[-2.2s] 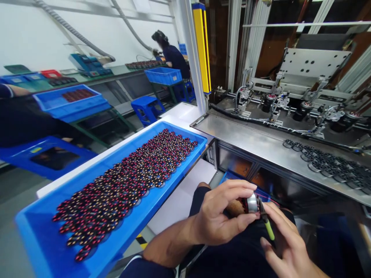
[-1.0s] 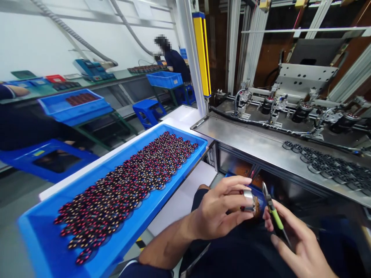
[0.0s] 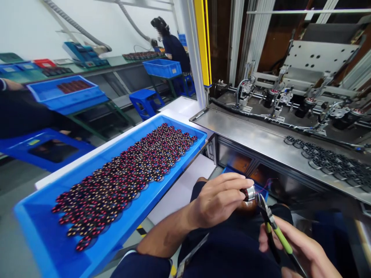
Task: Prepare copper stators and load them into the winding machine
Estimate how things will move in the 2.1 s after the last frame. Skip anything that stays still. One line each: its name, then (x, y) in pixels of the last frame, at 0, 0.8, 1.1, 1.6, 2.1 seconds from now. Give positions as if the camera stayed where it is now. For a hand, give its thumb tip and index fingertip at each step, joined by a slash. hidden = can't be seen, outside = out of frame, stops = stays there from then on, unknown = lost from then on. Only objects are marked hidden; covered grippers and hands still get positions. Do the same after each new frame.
green-handled wire cutters: (273, 229) (271, 229) (280, 222) (289, 221) (272, 152)
copper-wound stator: (249, 192) (248, 195) (246, 191) (239, 187) (216, 181)
left hand: (245, 200)/(247, 200) (242, 198)/(241, 207) (241, 197)/(241, 202) (236, 195)/(242, 190) (207, 194)/(212, 155)
right hand: (279, 262)/(265, 214) (275, 257)/(263, 218) (278, 247)/(269, 209) (289, 242)/(280, 210) (270, 164)/(269, 146)

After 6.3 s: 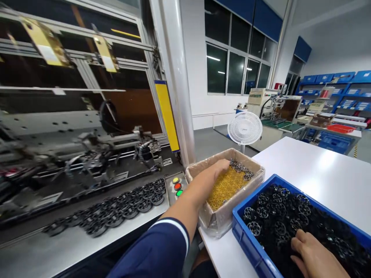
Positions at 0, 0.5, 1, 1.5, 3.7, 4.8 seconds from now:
steel stator core: hidden hidden (221, 249) outside outside outside
black plastic end cap: hidden hidden (251, 269) outside outside outside
right hand: (297, 250)/(290, 251) (287, 248)/(281, 241) (263, 270)/(254, 265) outside outside outside

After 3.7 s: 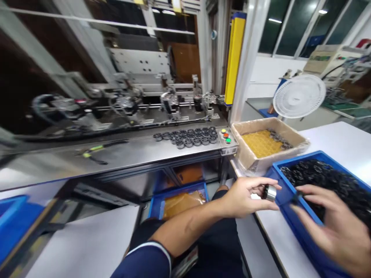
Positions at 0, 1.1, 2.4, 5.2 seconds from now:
steel stator core: (271, 193) (285, 209) (284, 212) hidden
black plastic end cap: (265, 192) (279, 206) (278, 209) hidden
black plastic end cap: (297, 198) (293, 214) (292, 217) hidden
left hand: (282, 216)/(280, 185) (297, 236)/(294, 202) (296, 239)/(294, 206) (272, 136)/(270, 132)
right hand: (297, 207)/(300, 194) (295, 221)/(294, 207) (292, 225)/(292, 211) (318, 203)/(303, 199)

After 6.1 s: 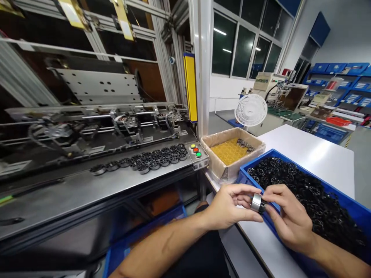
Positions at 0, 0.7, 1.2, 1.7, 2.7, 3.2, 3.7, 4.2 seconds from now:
steel stator core: (256, 202) (256, 199) (250, 201) (249, 198) (251, 201) (240, 193) (236, 189) (253, 200)
black plastic end cap: (262, 205) (262, 201) (256, 205) (254, 203) (253, 199) (240, 197) (232, 189) (248, 200)
left hand: (265, 228)/(261, 192) (264, 221)/(260, 191) (257, 220)/(255, 193) (256, 214)/(256, 191) (252, 214)/(257, 194) (248, 198)/(247, 190) (244, 202)/(244, 181) (263, 220)/(259, 191)
right hand: (267, 201)/(261, 197) (265, 206)/(261, 194) (260, 216)/(257, 199) (257, 210)/(255, 197) (257, 206)/(253, 190) (274, 178)/(274, 180) (270, 175)/(269, 175) (258, 208)/(257, 209)

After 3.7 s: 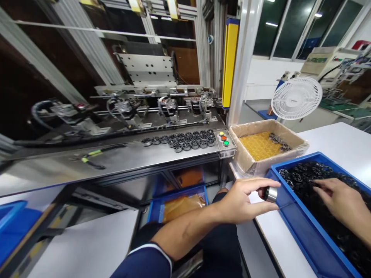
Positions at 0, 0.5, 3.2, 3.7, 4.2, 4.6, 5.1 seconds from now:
steel stator core: (271, 195) (294, 216) hidden hidden hidden hidden hidden
black plastic end cap: (265, 193) (286, 213) hidden hidden hidden hidden hidden
steel stator core: hidden hidden hidden (284, 144) (277, 212) (287, 216) (284, 214)
left hand: (281, 214)/(282, 188) (311, 250)/(303, 207) (283, 143)/(281, 140) (286, 153)/(285, 143) (284, 251)/(286, 204) (302, 256)/(296, 209) (297, 247)/(293, 207)
right hand: (313, 186)/(311, 186) (300, 227)/(299, 229) (302, 197)/(291, 196) unknown

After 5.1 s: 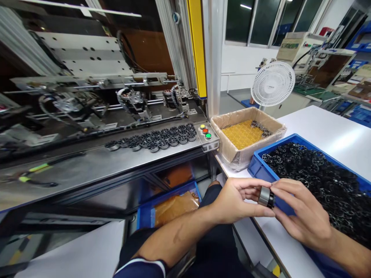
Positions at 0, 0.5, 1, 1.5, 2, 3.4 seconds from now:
steel stator core: (264, 196) (263, 201) (249, 178) (254, 186) (269, 195) (264, 197)
black plastic end cap: (271, 198) (269, 204) (246, 180) (248, 185) (263, 193) (259, 196)
left hand: (276, 224)/(272, 188) (276, 233)/(273, 193) (250, 183)/(252, 172) (260, 200)/(264, 177) (280, 219)/(276, 184) (278, 225)/(273, 190)
right hand: (275, 204)/(269, 192) (272, 210)/(265, 203) (287, 166)/(282, 163) (288, 166)/(285, 165) (281, 197)/(275, 191) (277, 206)/(272, 195)

